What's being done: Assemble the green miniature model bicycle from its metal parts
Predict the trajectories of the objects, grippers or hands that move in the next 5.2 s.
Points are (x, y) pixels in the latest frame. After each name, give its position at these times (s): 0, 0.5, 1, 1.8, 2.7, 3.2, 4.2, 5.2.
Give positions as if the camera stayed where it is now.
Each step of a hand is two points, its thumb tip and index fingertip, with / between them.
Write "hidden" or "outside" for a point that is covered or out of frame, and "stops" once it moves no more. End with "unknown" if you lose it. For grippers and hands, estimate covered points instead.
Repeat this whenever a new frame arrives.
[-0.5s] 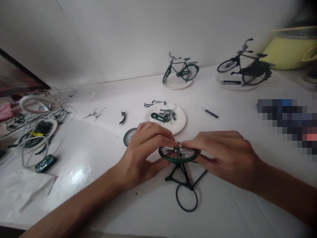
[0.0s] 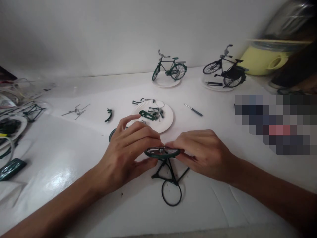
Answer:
green spoked model wheel: (162, 152) (161, 148) (144, 132) (150, 146) hidden hidden hidden hidden
green model bicycle frame: (169, 172) (169, 172) (169, 172) (174, 139) (171, 138) (169, 139) (169, 139) (175, 146)
small silver chainring: hidden hidden hidden hidden hidden hidden (185, 129) (179, 155)
left hand: (161, 154)/(162, 149) (158, 149)/(161, 143) (142, 138)/(143, 130) (141, 144)/(147, 144) (181, 213)/(175, 218) (178, 223)/(175, 205) (147, 153)/(153, 144) (156, 150)/(163, 148)
right hand: (172, 150)/(169, 151) (175, 147)/(169, 135) (169, 180)/(159, 170) (178, 147)/(161, 135) (165, 128)/(158, 123) (140, 122)/(134, 121) (188, 132)/(185, 132) (185, 155)/(177, 155)

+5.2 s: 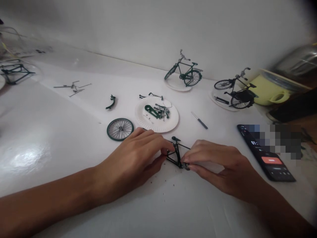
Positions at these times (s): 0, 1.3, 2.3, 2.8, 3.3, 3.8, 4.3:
green model bicycle frame: (177, 153) (176, 149) (173, 149) (171, 149) (167, 146) stops
left hand: (162, 155)/(171, 154) (180, 170)/(175, 179) (178, 165)/(178, 173) (177, 169)/(180, 173) (176, 168)/(180, 173) (172, 164)/(178, 168) (170, 165)/(180, 167)
right hand: (191, 166)/(184, 166) (191, 172)/(189, 167) (185, 170)/(186, 167) (187, 169)/(187, 172) (186, 168)/(190, 179) (187, 171)/(181, 171) (184, 170)/(178, 166)

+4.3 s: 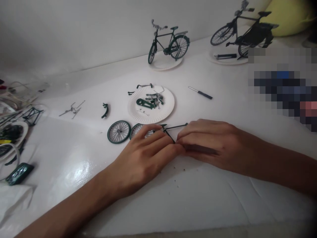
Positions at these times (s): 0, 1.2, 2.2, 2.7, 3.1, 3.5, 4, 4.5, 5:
green spoked model wheel: (140, 132) (143, 134) (141, 142) (157, 145) (173, 149) (174, 149) (170, 143) stops
green model bicycle frame: (170, 133) (176, 131) (177, 130) (178, 130) (178, 130) (179, 128) (176, 130) stops
left hand: (171, 153)/(183, 152) (143, 147)/(147, 131) (143, 153)/(149, 130) unknown
right hand: (187, 154)/(181, 151) (193, 147)/(189, 142) (196, 145)/(191, 140) (196, 143)/(190, 139) (195, 146)/(189, 140) (194, 146)/(187, 140) (192, 148)/(184, 142) stops

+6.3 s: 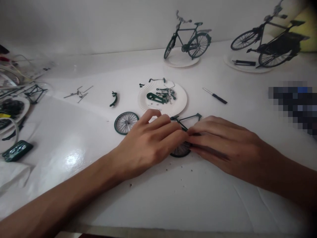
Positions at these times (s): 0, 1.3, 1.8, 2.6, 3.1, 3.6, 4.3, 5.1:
green chain guard: hidden hidden hidden hidden hidden hidden (149, 95) (164, 98)
left hand: (179, 138)/(185, 138) (173, 149)/(172, 156) (156, 127)/(158, 129) (87, 84)/(90, 82) (81, 87)/(80, 88) (85, 85)/(81, 82) (82, 83)/(85, 81) (89, 78)/(96, 79)
right hand: (197, 148)/(187, 144) (200, 150)/(186, 143) (214, 132)/(200, 126) (214, 122)/(206, 122) (211, 122)/(197, 121) (210, 116)/(200, 116) (149, 95)/(146, 92) (170, 99)/(160, 84)

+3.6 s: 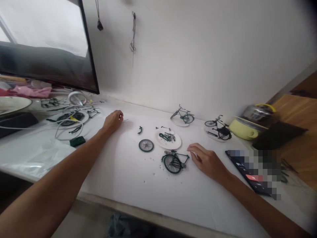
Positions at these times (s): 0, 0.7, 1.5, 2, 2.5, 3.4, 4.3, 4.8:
green chain guard: hidden (165, 135) (177, 140) (180, 164) (180, 166) (180, 173) (176, 169) (175, 167)
left hand: (125, 117)/(123, 115) (125, 116)/(126, 115) (137, 117)/(139, 118) (175, 156)/(177, 151) (176, 157)/(176, 151) (167, 150)/(171, 149) (158, 135)/(160, 135) (156, 133)/(158, 133)
right hand: (192, 152)/(188, 152) (162, 134)/(160, 132) (176, 138)/(173, 131) (187, 160)/(184, 158) (185, 161)/(180, 154) (183, 166)/(180, 161) (187, 164)/(182, 163) (188, 163)/(185, 160)

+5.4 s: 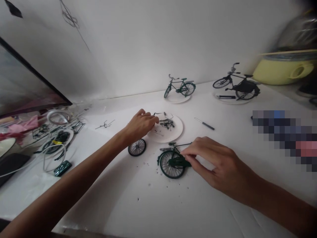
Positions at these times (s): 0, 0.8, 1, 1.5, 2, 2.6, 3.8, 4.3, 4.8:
small black-handled screwdriver: (205, 124) (205, 124) (205, 124) (205, 124) (205, 124) (205, 124) (201, 136) (198, 154) (196, 157)
left hand: (155, 123)/(158, 124) (173, 153)/(181, 140) (174, 155)/(181, 139) (145, 145)/(148, 139) (143, 144)/(148, 143) (142, 145)/(147, 141) (169, 182)/(179, 166) stops
right hand: (189, 158)/(184, 159) (188, 159)/(184, 160) (189, 159)/(184, 161) (194, 166)/(195, 172) (193, 167)/(187, 173) (194, 160)/(185, 159) (194, 137)/(194, 136) (187, 152)/(185, 150) (185, 154)/(186, 153)

